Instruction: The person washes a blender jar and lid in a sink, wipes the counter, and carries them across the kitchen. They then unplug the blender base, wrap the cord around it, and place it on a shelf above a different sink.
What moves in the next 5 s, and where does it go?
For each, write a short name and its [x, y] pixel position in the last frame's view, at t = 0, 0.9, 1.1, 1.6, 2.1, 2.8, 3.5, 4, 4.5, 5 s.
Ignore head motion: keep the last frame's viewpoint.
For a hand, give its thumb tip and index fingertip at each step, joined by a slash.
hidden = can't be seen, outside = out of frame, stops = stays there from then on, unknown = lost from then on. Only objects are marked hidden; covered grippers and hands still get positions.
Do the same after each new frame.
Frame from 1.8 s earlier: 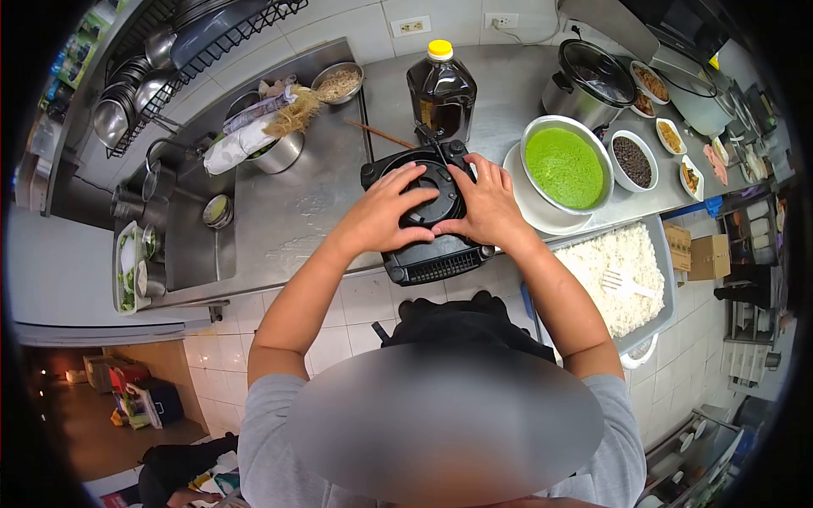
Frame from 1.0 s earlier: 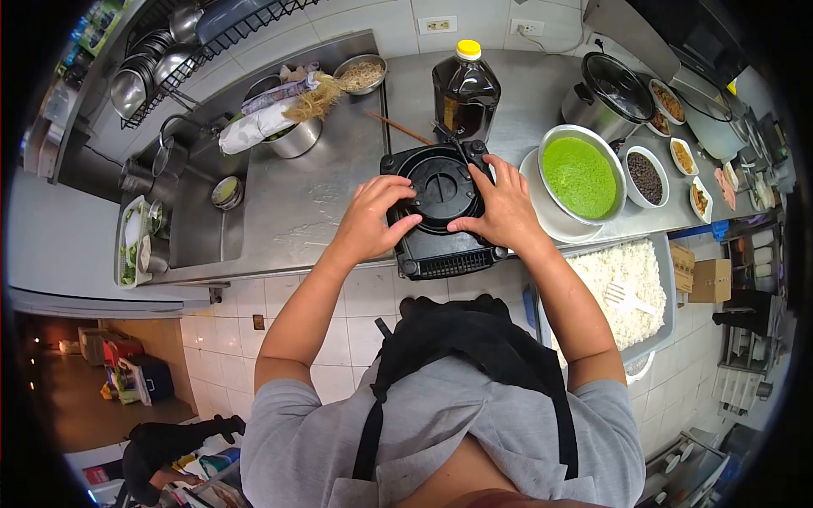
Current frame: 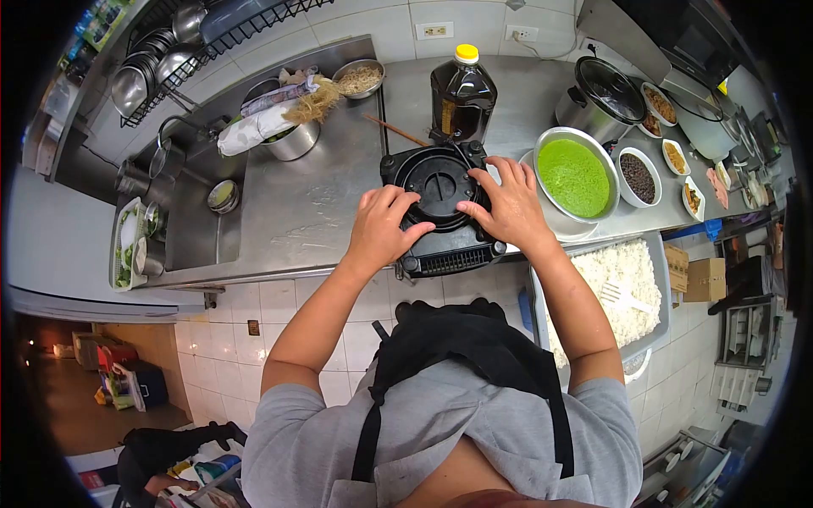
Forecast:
black and cream blender base with power cord: [443, 208] [443, 208] [443, 208] [442, 207] [439, 209] [415, 277] [265, 479] outside outside outside
left hand: [430, 228]/[416, 200] [405, 227]/[390, 199] [385, 236]/[367, 211] [408, 254]/[386, 224] [421, 236]/[396, 214] [401, 347]/[380, 304] outside/[312, 506] outside outside outside
right hand: [464, 208]/[477, 170] [486, 183]/[488, 167] [508, 198]/[505, 191] [511, 245]/[493, 252] [496, 222]/[470, 232] [474, 268]/[465, 251] [364, 493]/[323, 476] unknown

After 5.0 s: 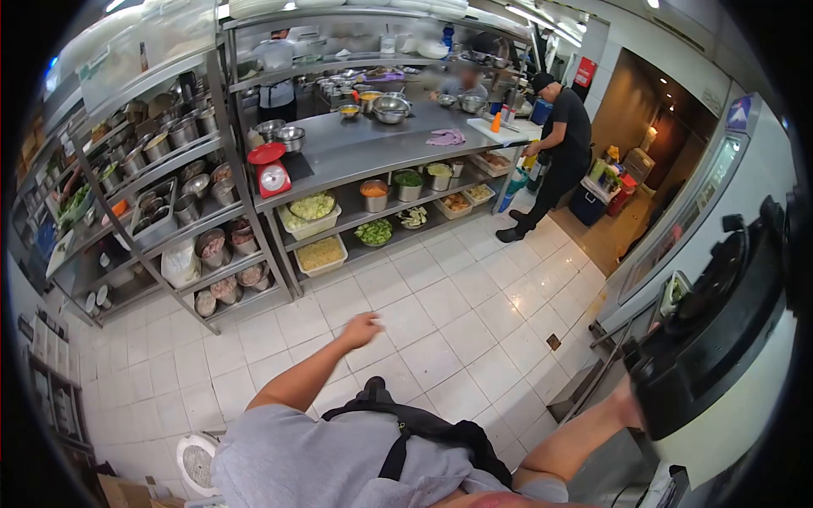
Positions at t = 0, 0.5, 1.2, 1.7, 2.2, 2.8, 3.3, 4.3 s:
black and cream blender base with power cord: [692, 298] [702, 235] [688, 206] [676, 168] [665, 155] [667, 153] [655, 135] [628, 116]
left hand: [382, 330]/[381, 321] [288, 380]/[289, 384] [371, 250]/[369, 251] [404, 258]/[400, 262] [465, 193]/[462, 196] [512, 208]/[509, 209] [539, 201]/[536, 203] [572, 201]/[573, 203]

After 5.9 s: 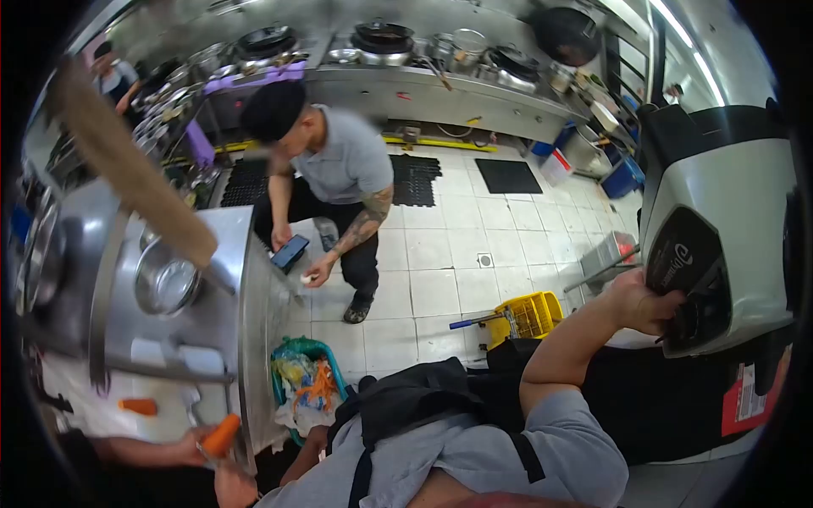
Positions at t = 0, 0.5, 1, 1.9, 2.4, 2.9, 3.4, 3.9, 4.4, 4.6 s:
black and cream blender base with power cord: [714, 235] [681, 148] [678, 128] [698, 151] [696, 147] [710, 171] [710, 171] [718, 182] [726, 189] [727, 191]
left hand: [333, 434]/[333, 432] [368, 334]/[365, 338] [456, 144]/[456, 147] [515, 154]/[513, 154] [565, 141]/[563, 142] [589, 160]/[587, 160] [602, 157]/[599, 157] [644, 186]/[642, 186] [643, 189]/[641, 189] [675, 205]/[675, 207]
right hand: [680, 266]/[695, 289] [665, 168]/[681, 179] [661, 133]/[667, 138] [683, 150]/[689, 155] [688, 155]/[685, 148] [704, 174]/[702, 171] [703, 173]/[703, 171] [711, 187]/[710, 184] [719, 190]/[719, 189] [719, 191]/[720, 190]

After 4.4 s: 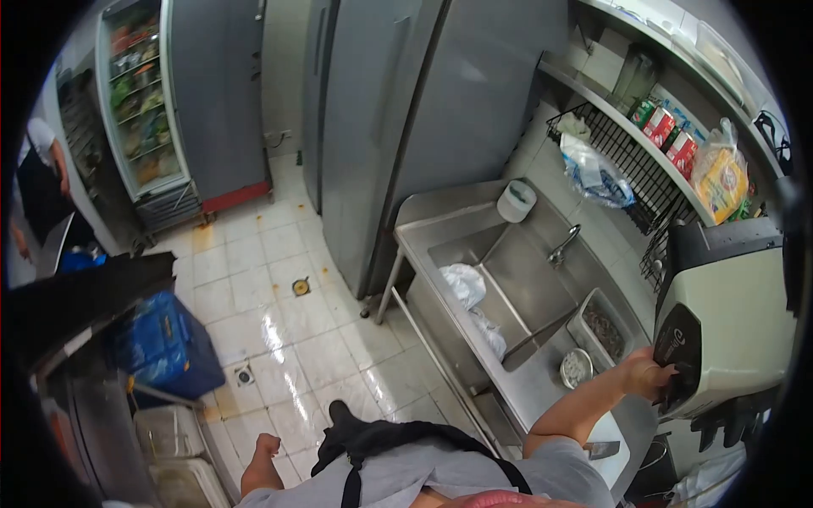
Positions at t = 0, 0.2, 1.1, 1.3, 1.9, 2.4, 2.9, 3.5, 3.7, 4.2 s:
black and cream blender base with power cord: [722, 324] [712, 290] [607, 72] [586, 46] [578, 52] [582, 72] [577, 57] [587, 59] stops
left hand: [283, 437]/[282, 443] [332, 342]/[329, 335] [589, 98]/[571, 48] [576, 72]/[557, 41] [574, 49]/[555, 42] [577, 49]/[573, 35] [568, 93]/[563, 91] [566, 62]/[566, 63] [567, 65]/[567, 64] [567, 71]/[561, 65]
right hand: [682, 367]/[694, 379] [665, 341]/[689, 354] [618, 109]/[636, 106] [598, 70]/[614, 65] [592, 49]/[604, 63] [599, 51]/[613, 61] [595, 74]/[611, 81] [594, 81]/[606, 85] [593, 82]/[603, 85] [582, 98]/[591, 91]

